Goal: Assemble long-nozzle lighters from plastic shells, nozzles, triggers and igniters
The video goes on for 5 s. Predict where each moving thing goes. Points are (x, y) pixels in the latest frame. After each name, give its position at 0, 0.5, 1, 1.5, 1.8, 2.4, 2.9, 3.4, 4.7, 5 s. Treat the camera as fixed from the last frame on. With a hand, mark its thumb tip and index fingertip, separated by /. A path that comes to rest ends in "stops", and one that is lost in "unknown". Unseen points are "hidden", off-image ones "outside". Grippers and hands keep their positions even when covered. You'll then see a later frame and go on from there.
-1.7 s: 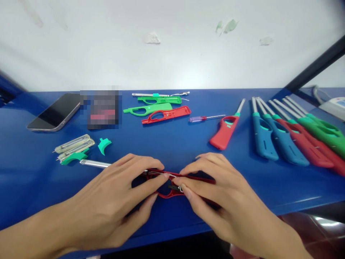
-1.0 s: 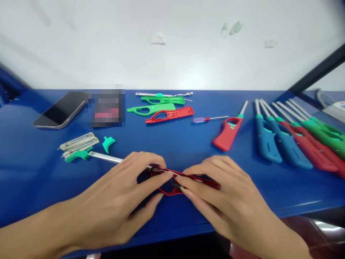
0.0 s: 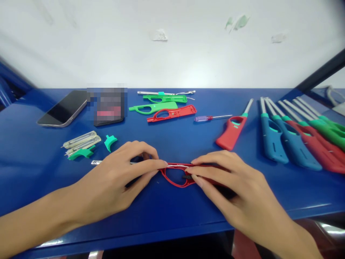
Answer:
left hand: (151, 166)/(169, 167) (153, 166)/(165, 167) (154, 166)/(164, 169) (153, 166)/(165, 166) (154, 165)/(165, 168) (154, 164)/(165, 169) (153, 165)/(166, 168) (152, 167)/(164, 173) (155, 168)/(163, 176) (155, 167)/(163, 176)

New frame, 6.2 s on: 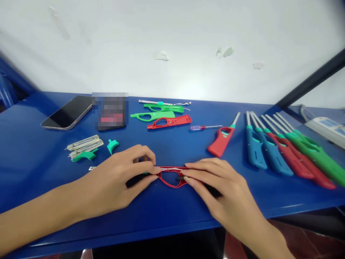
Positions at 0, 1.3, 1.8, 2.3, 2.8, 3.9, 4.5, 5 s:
teal plastic trigger: (112, 145) (112, 145) (112, 145) (112, 145) hidden (118, 150) (145, 144) (149, 151)
left hand: (155, 173)/(161, 175) (156, 175)/(170, 176) (152, 180)/(169, 176) (135, 157)/(156, 155) (125, 141)/(138, 130) (111, 147)/(116, 147) (135, 143)/(148, 138) (138, 149)/(156, 146)
right hand: (191, 179)/(180, 175) (186, 186)/(179, 181) (190, 182)/(185, 177) (181, 125)/(176, 119) (180, 124)/(177, 123) (181, 124)/(177, 123) (182, 182)/(188, 183) (183, 185)/(188, 186)

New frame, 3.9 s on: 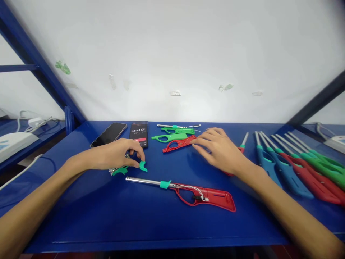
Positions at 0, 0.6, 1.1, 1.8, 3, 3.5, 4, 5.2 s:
red lighter shell with metal nozzle: (193, 194) (191, 194) (191, 193) (191, 192) (192, 192) (191, 193) (195, 201) (198, 202)
teal plastic trigger: (143, 166) (165, 162) (170, 168) (168, 170) (173, 184) (175, 188) hidden (193, 200)
left hand: (141, 164)/(144, 164) (162, 160)/(170, 157) (164, 166)/(177, 163) (166, 172)/(179, 175) (184, 177)/(195, 181) (173, 184)/(193, 179) (179, 190)/(198, 191) (176, 191)/(198, 194)
right hand: (195, 145)/(191, 144) (200, 197)/(205, 198) (200, 199)/(205, 201) (204, 197)/(205, 201) (201, 196)/(201, 195) (202, 197)/(200, 197) (204, 196)/(203, 199) (205, 193)/(205, 197)

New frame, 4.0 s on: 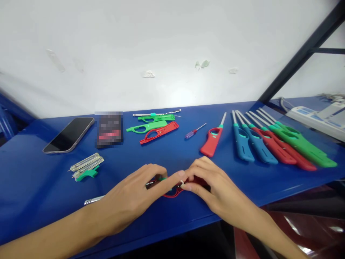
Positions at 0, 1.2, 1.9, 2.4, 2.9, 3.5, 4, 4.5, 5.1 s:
left hand: (157, 184)/(177, 180) (155, 185)/(177, 183) (155, 182)/(176, 185) (155, 183)/(177, 186) (158, 184)/(175, 187) (163, 187)/(173, 185) (162, 183)/(175, 184) (168, 190)/(176, 182) (162, 186)/(173, 184)
right hand: (184, 183)/(183, 187) (184, 181)/(185, 185) (182, 193)/(187, 190) (182, 194)/(187, 191) (182, 194)/(184, 191) (188, 190)/(185, 185) (188, 192)/(187, 190) (187, 193)/(189, 192) (189, 195)/(188, 192)

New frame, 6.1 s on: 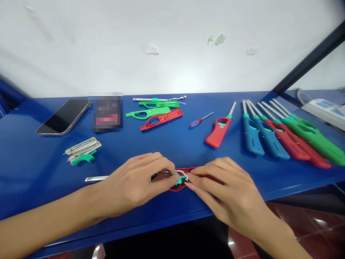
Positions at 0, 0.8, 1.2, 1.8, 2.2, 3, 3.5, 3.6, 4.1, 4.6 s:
red lighter shell half: (163, 119) (163, 119) (163, 119) (163, 119) (163, 119) (163, 119) (160, 121) (158, 122) (156, 128) (159, 132)
left hand: (172, 176)/(177, 178) (133, 160)/(154, 156) (144, 174)/(154, 173) (146, 171)/(161, 176) (146, 171)/(161, 177) (123, 136)/(136, 135) (119, 127)/(127, 127) (122, 131)/(131, 130) (134, 138)/(141, 128) (94, 125)/(90, 135)
right hand: (192, 184)/(190, 184) (194, 185)/(186, 171) (188, 189)/(184, 167) (187, 188)/(183, 169) (188, 186)/(182, 170) (192, 161)/(181, 151) (172, 119)/(170, 123) (171, 119)/(169, 125) (162, 124)/(163, 129) (166, 121)/(166, 125)

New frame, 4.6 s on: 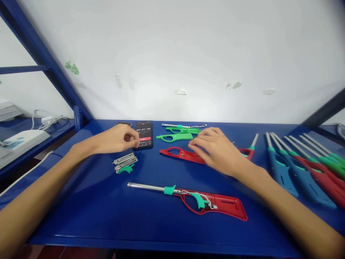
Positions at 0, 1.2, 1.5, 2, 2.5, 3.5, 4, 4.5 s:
clear lighter fuel tank: (127, 163) (124, 144) (113, 147) (116, 152) (116, 150) (122, 149) (124, 148) (136, 148)
clear lighter fuel tank: (124, 158) (124, 158) (124, 158) (124, 158) (124, 158) (124, 158) (139, 156) (139, 156)
left hand: (139, 144)/(134, 150) (133, 155)/(126, 158) (116, 169)/(119, 165) (119, 171)/(118, 171) (117, 171)/(120, 167) (124, 168)/(124, 167) (127, 163)/(125, 163) unknown
right hand: (193, 146)/(191, 149) (189, 151)/(187, 154) stops

